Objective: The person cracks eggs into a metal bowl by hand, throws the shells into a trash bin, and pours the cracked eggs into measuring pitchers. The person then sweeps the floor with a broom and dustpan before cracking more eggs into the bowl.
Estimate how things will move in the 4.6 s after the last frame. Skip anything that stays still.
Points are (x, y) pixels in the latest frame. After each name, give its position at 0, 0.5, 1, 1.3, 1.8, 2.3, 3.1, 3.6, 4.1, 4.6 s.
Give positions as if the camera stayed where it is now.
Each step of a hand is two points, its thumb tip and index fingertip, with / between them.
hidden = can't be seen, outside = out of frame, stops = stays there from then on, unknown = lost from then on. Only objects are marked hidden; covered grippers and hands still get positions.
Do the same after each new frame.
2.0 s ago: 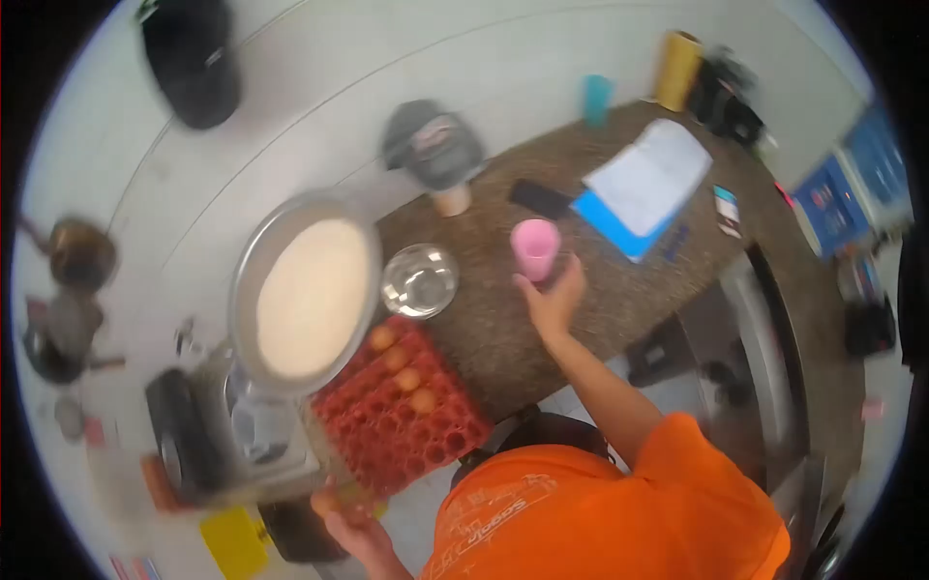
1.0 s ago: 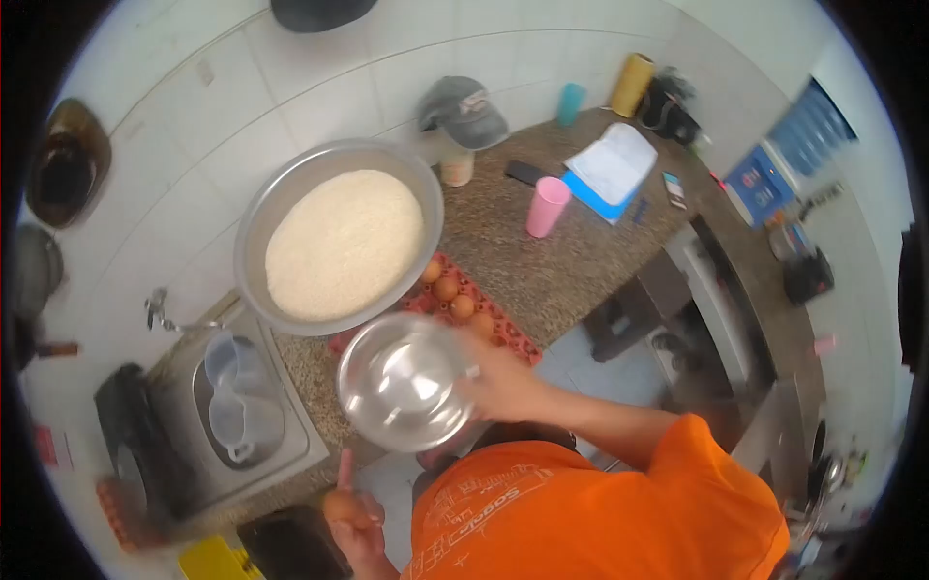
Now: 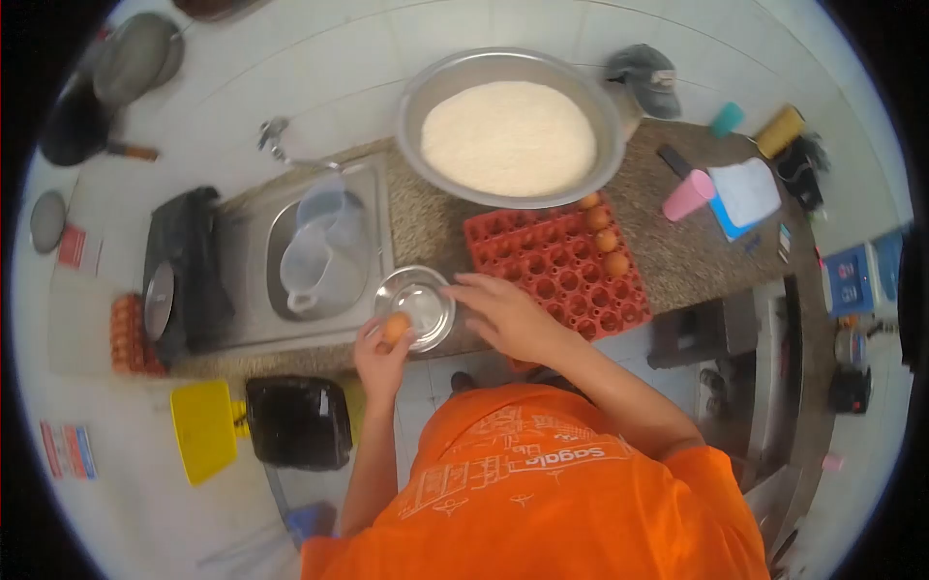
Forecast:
brown egg: (393, 328) (404, 321) (366, 316) (381, 310) (375, 314) (283, 378) (379, 323) (386, 312) (388, 311) (388, 327)
brown egg: hidden (416, 308) (392, 308) (400, 306) (395, 304) (295, 392) hidden hidden hidden hidden
brown egg: (607, 239) (607, 239) (607, 239) (607, 239) (607, 239) (607, 239) (459, 284) (414, 307) (412, 306) (404, 295)
left hand: (399, 329)/(380, 319) (368, 302)/(403, 297) (388, 323)/(388, 299) (398, 320)/(396, 302) (388, 317)/(385, 301) (279, 382)/(286, 362) (348, 308)/(387, 302) (406, 318)/(409, 293) (404, 317)/(402, 304) (390, 303)/(400, 301)
right hand: (472, 320)/(449, 289) (422, 321)/(415, 283) (394, 315)/(396, 296) (399, 322)/(395, 299) (415, 315)/(398, 296) (492, 267)/(498, 256) (447, 299)/(464, 276) (417, 305)/(413, 301) (413, 314)/(411, 296) (402, 312)/(410, 286)

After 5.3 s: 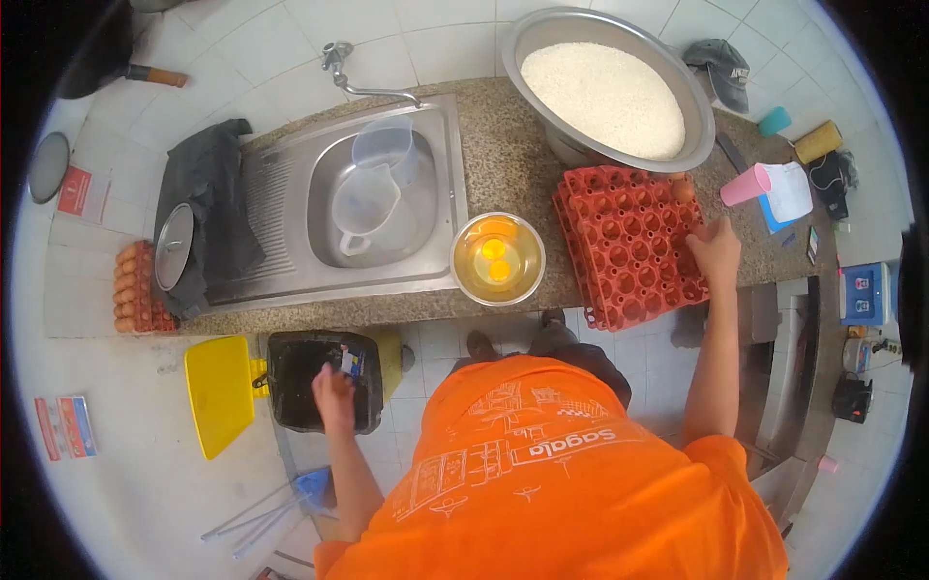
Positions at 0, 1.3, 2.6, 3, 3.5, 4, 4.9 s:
brown egg: (701, 233) (491, 258) (500, 252) (521, 251) hidden hidden hidden
brown egg: (684, 190) (684, 190) (684, 190) (684, 190) (687, 188) (545, 259) (488, 262)
left hand: (322, 368)/(330, 367) (490, 270)/(491, 247) (481, 265)/(499, 237) (487, 272)/(485, 236) (305, 352)/(283, 355) (486, 243)/(499, 240) (487, 271)/(486, 250)
right hand: (697, 235)/(712, 220) (501, 274)/(497, 256) (515, 268)/(505, 249) (516, 257)/(517, 240) (682, 194)/(694, 196) (529, 283)/(533, 249) (496, 279)/(491, 249)

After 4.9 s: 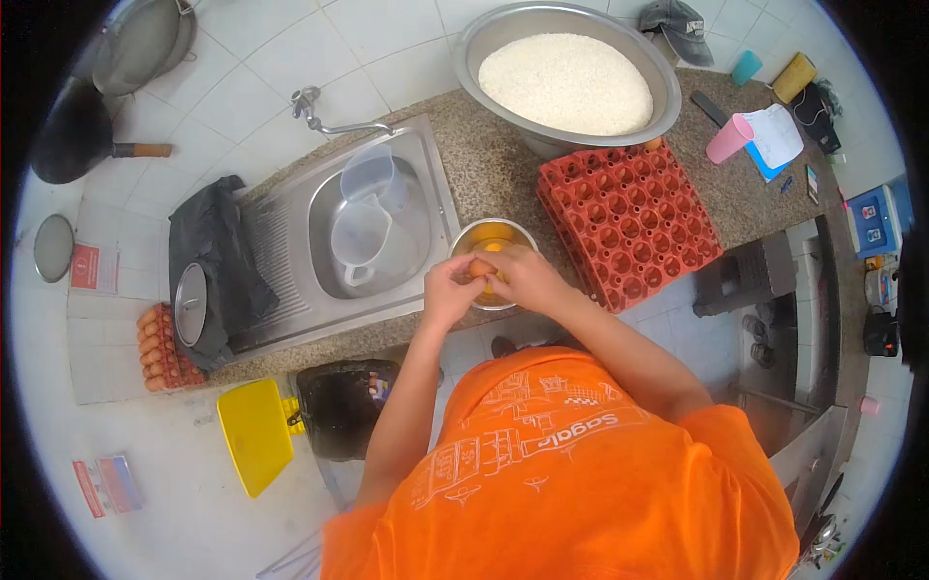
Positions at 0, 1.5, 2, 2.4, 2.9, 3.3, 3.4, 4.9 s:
brown egg: hidden hidden hidden (472, 270) (482, 265) (481, 261) hidden (476, 349)
brown egg: (652, 144) (654, 148) (528, 254) (480, 254) (514, 256) (509, 261) (503, 259) hidden
left hand: (483, 277)/(479, 257) (336, 409)/(302, 397) (514, 260)/(521, 244) (453, 245)/(474, 236) (493, 279)/(493, 250) (485, 271)/(487, 246) (480, 270)/(486, 244) (483, 321)/(490, 318)
right hand: (491, 284)/(481, 256) (644, 140)/(662, 134) (533, 273)/(522, 247) (489, 270)/(479, 236) (502, 265)/(490, 238) (507, 267)/(497, 245) (511, 267)/(499, 245) (698, 225)/(713, 234)

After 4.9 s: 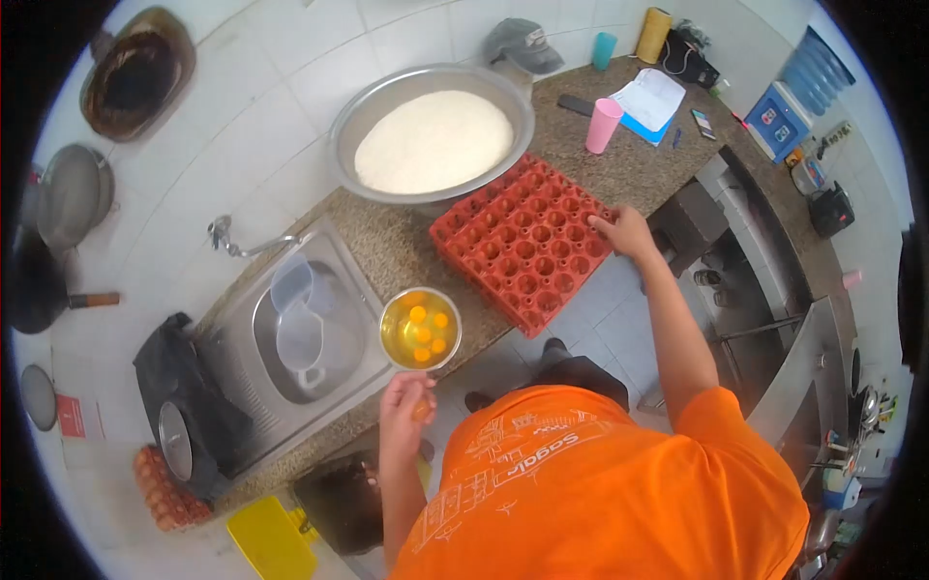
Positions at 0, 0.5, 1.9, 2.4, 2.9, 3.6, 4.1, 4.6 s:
red plastic egg tray: (525, 244) (551, 238) (780, 414) (779, 390) stops
brown egg: (420, 409) hidden hidden (490, 317) (451, 330) (387, 341) (364, 372) (343, 402)
brown egg: hidden hidden (512, 315) (494, 338) (476, 288) (408, 322) (409, 329) (359, 414)
left hand: (417, 383)/(423, 378) (530, 336)/(507, 312) (521, 309)/(504, 285) (470, 312)/(485, 310) (422, 317)/(444, 309) (408, 336)/(400, 313) (400, 341)/(395, 328) (329, 413)/(343, 393)
right hand: (590, 220)/(611, 220) (598, 205)/(610, 212) (762, 442)/(744, 452) (729, 314)/(745, 316) (479, 308)/(472, 274) (414, 316)/(413, 311) (426, 333)/(404, 322) (411, 347)/(403, 314)

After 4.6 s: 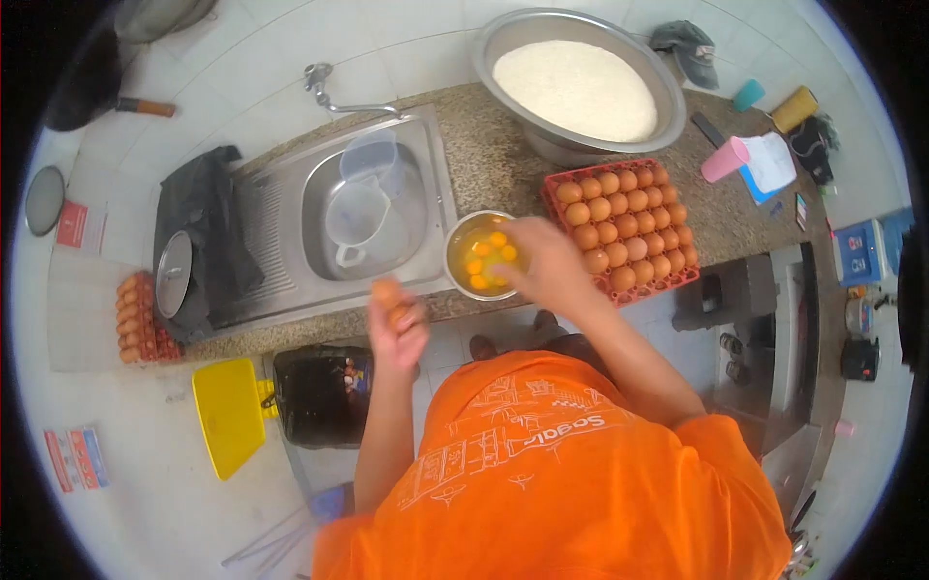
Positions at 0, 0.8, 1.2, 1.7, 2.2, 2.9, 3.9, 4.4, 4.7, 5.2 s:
brown egg: (386, 294) (469, 270) (478, 253) (464, 251) (451, 288) (377, 343) (470, 251) (458, 255) (455, 273) (306, 385)
brown egg: (595, 261) (561, 223) (509, 246) (499, 247) (470, 257) hidden hidden hidden hidden hidden
brown egg: (585, 236) (585, 236) (585, 236) (585, 236) (585, 236) (558, 231) (495, 248) (495, 239) (472, 251) hidden
left hand: (366, 301)/(390, 285) (457, 263)/(467, 247) (498, 256)/(494, 228) (481, 256)/(479, 238) (447, 258)/(467, 256) (346, 339)/(374, 326) (494, 260)/(484, 245) (483, 261)/(470, 233) (485, 275)/(475, 237) (308, 392)/(300, 381)
right hand: (497, 269)/(505, 232) (555, 245)/(571, 212) (518, 244)/(513, 231) (512, 260)/(504, 243) (476, 279)/(480, 241) (549, 242)/(564, 211) (508, 256)/(508, 241) (516, 253)/(514, 230) (486, 263)/(491, 259) (570, 211)/(581, 193)

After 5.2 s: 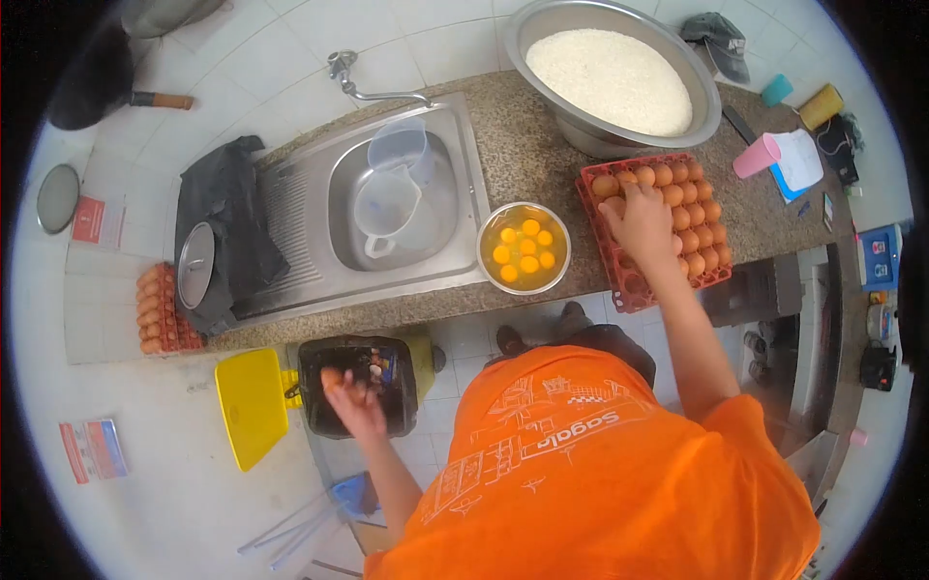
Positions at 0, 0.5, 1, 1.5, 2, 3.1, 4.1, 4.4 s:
brown egg: (332, 378) (427, 308) (524, 248) (529, 247) (525, 244) hidden (517, 246) (518, 238)
brown egg: (613, 207) (613, 208) (559, 231) (558, 252) (544, 241) hidden hidden hidden
brown egg: (604, 186) (604, 186) (604, 186) (604, 186) (604, 186) (521, 272) (550, 247) (550, 243)
left hand: (335, 386)/(326, 374) (410, 299)/(417, 287) (517, 240)/(527, 226) (540, 260)/(542, 231) (520, 252)/(537, 218) (532, 277)/(530, 246) (535, 256)/(538, 233) (520, 249)/(534, 218)
right hand: (608, 206)/(619, 187) (606, 217)/(616, 193) (558, 246)/(564, 227) (548, 260)/(543, 235) (552, 247)/(551, 225) (538, 294)/(515, 264) (536, 257)/(531, 231) (547, 251)/(540, 225)

